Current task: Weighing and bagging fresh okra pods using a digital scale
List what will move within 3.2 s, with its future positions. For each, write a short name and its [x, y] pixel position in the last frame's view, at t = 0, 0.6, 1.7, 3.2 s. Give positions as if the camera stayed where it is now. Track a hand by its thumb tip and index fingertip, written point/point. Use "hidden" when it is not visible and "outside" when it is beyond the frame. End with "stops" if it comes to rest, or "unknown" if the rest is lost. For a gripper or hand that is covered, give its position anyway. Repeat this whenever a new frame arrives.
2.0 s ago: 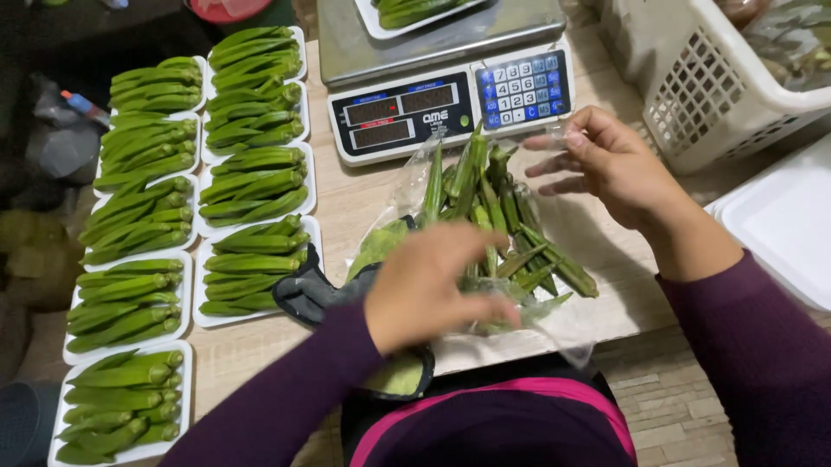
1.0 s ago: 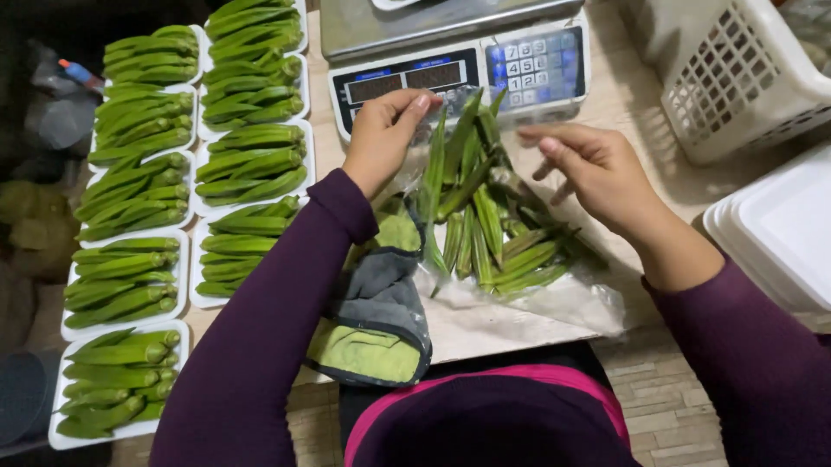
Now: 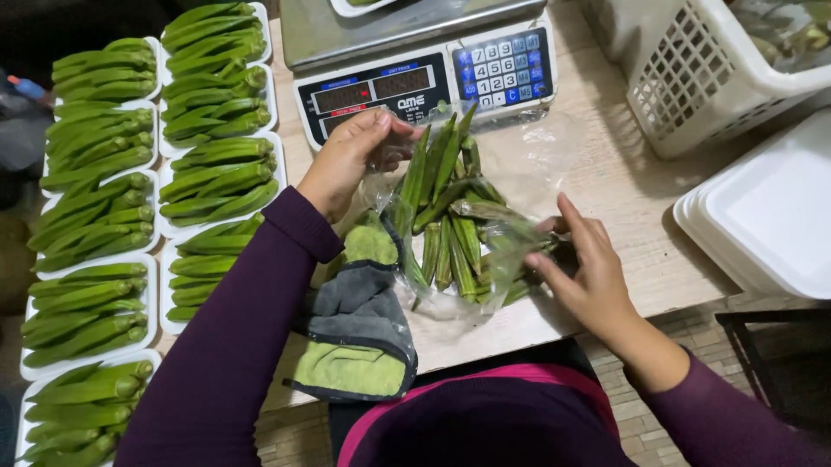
torn clear bag with a few okra pods: [461, 221] [450, 221] [476, 220] outside
left hand: [388, 115]/[410, 129] [388, 108]/[417, 124] [462, 182]/[465, 187] outside
right hand: [527, 265]/[561, 199] [513, 223]/[514, 225] [531, 175]/[517, 153] unknown

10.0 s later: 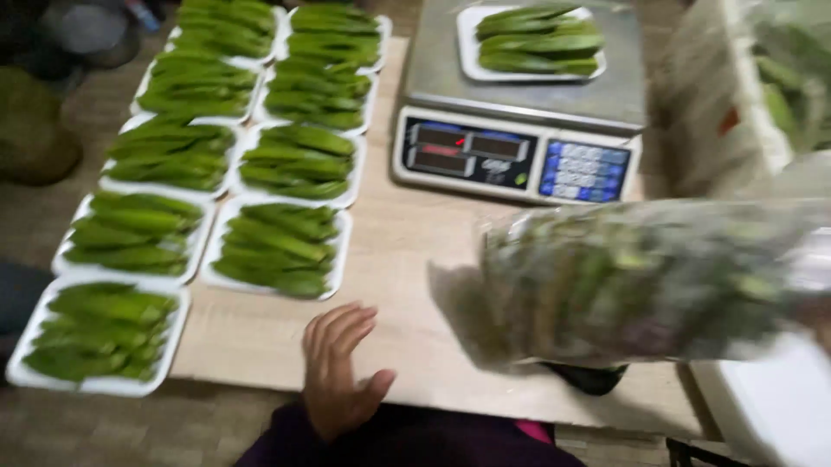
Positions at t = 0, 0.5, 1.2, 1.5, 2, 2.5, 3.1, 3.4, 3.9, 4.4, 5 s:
clear bag packed full of okra: [630, 283] [515, 307] [504, 327] [520, 346] [509, 333] [484, 326] [473, 310] [467, 316] [473, 327] [472, 320] [485, 322]
left hand: [390, 373]/[371, 324] [435, 375]/[399, 351] [419, 357]/[398, 328] [589, 332]/[576, 292] [563, 297]/[547, 289] [564, 302]/[519, 284] [548, 297]/[519, 325] [532, 303]/[515, 319] [505, 289]/[476, 312] [482, 269]/[442, 291] [494, 255]/[450, 288]
right hand: [747, 218]/[715, 201] [628, 344]/[616, 318] [599, 357]/[611, 344] [617, 368]/[641, 372] [603, 336]/[587, 311] [578, 284]/[580, 273] [596, 300]/[588, 286] [535, 312]/[545, 345] [561, 295]/[573, 276] [612, 303]/[621, 290] [523, 362]/[527, 354]

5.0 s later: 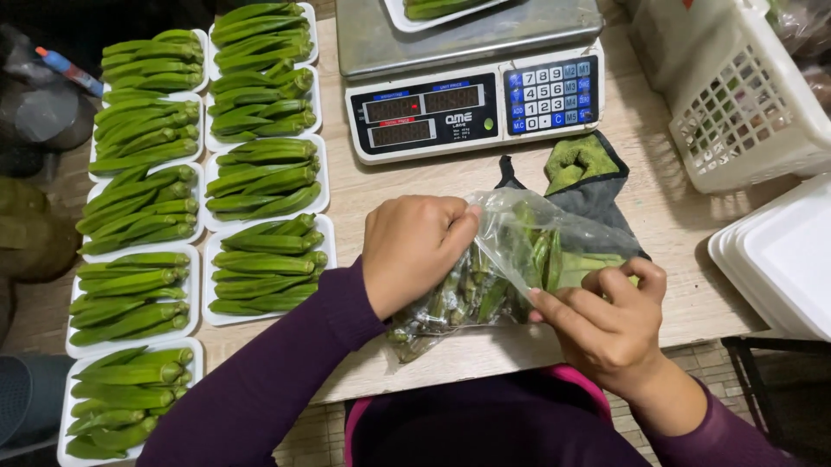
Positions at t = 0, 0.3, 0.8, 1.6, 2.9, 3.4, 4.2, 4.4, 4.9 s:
clear bag packed full of okra: [483, 275] [475, 273] [484, 282] [486, 307] [479, 301] [472, 304] [470, 280] [469, 284] [453, 267]
left hand: [474, 207]/[440, 253] [466, 202]/[442, 240] [498, 201]/[445, 248] [554, 229]/[533, 223] [514, 195]/[498, 210] [531, 225]/[514, 220] [453, 243]/[461, 255] [386, 238]/[401, 255] [264, 287]/[289, 306]
right hand: [531, 303]/[533, 294] [616, 305]/[612, 271] [586, 196]/[583, 199] [564, 250]/[562, 230] [586, 199]/[581, 207] [534, 229]/[546, 232] [592, 162]/[602, 184] [608, 162]/[611, 175] [608, 160]/[610, 174]

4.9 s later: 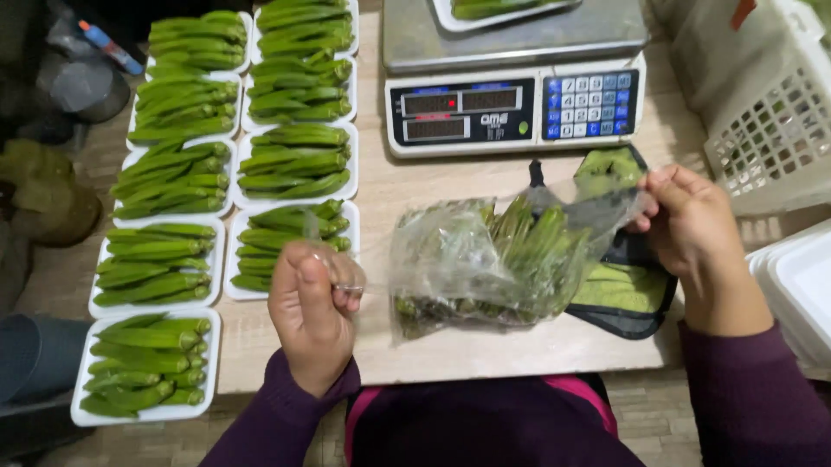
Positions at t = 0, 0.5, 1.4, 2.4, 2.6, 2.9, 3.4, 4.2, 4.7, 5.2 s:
clear bag packed full of okra: [487, 263] [494, 252] [494, 255] [501, 233] [500, 210] [487, 193] stops
gray and green cloth: [617, 244] [617, 244] [617, 244] [641, 263] [634, 271] [641, 283] [536, 321] [465, 300] [465, 292] [470, 279]
single green okra pod: hidden hidden hidden hidden hidden hidden hidden hidden [561, 193] [566, 220]
left hand: [312, 261]/[330, 283] [537, 398]/[527, 389] [506, 324]/[482, 274] [456, 273]/[441, 221] [447, 236]/[439, 186] [480, 300]/[469, 272] [497, 345]/[512, 319] [454, 325]/[462, 298] [455, 292]/[465, 266] [467, 250]/[474, 225]
right hand: [648, 172]/[649, 185] [601, 275]/[605, 229] [564, 344]/[580, 330] [692, 286]/[695, 285] [635, 320]/[639, 290] [640, 335]/[630, 303] [535, 404]/[519, 341] [609, 293]/[600, 256] [584, 199]/[584, 177] [602, 237]/[605, 208]

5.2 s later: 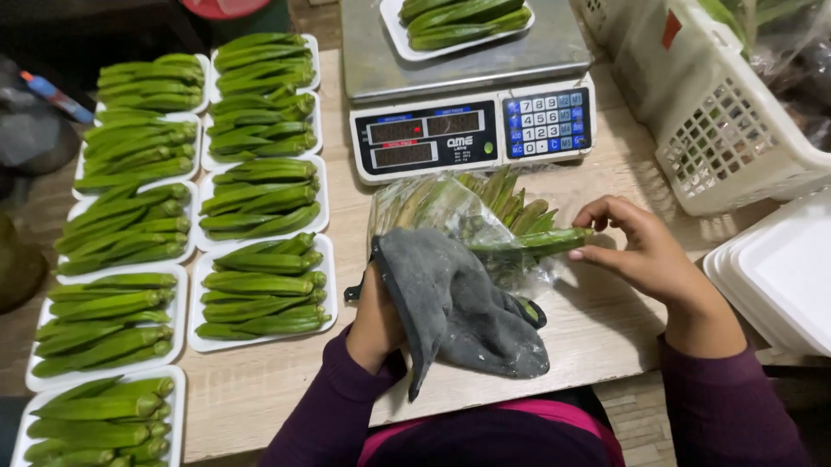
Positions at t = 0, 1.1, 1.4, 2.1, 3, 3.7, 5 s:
gray and green cloth: [452, 309] [449, 303] [450, 300] [438, 282] [446, 292] [435, 299] [444, 292]
single green okra pod: [539, 241] [510, 241] [427, 234] [436, 237] [443, 260] [451, 253] [471, 258]
left hand: [446, 280]/[450, 253] [444, 274]/[444, 248] [438, 266]/[437, 240] [450, 266]/[451, 240] [441, 267]/[441, 243] [448, 268]/[448, 245] [449, 270]/[448, 249]
right hand: [575, 255]/[574, 227] [517, 238]/[521, 227] [463, 270]/[466, 236] [472, 305]/[457, 291] [524, 312]/[518, 278] [470, 280]/[473, 259] [493, 281]/[487, 256]

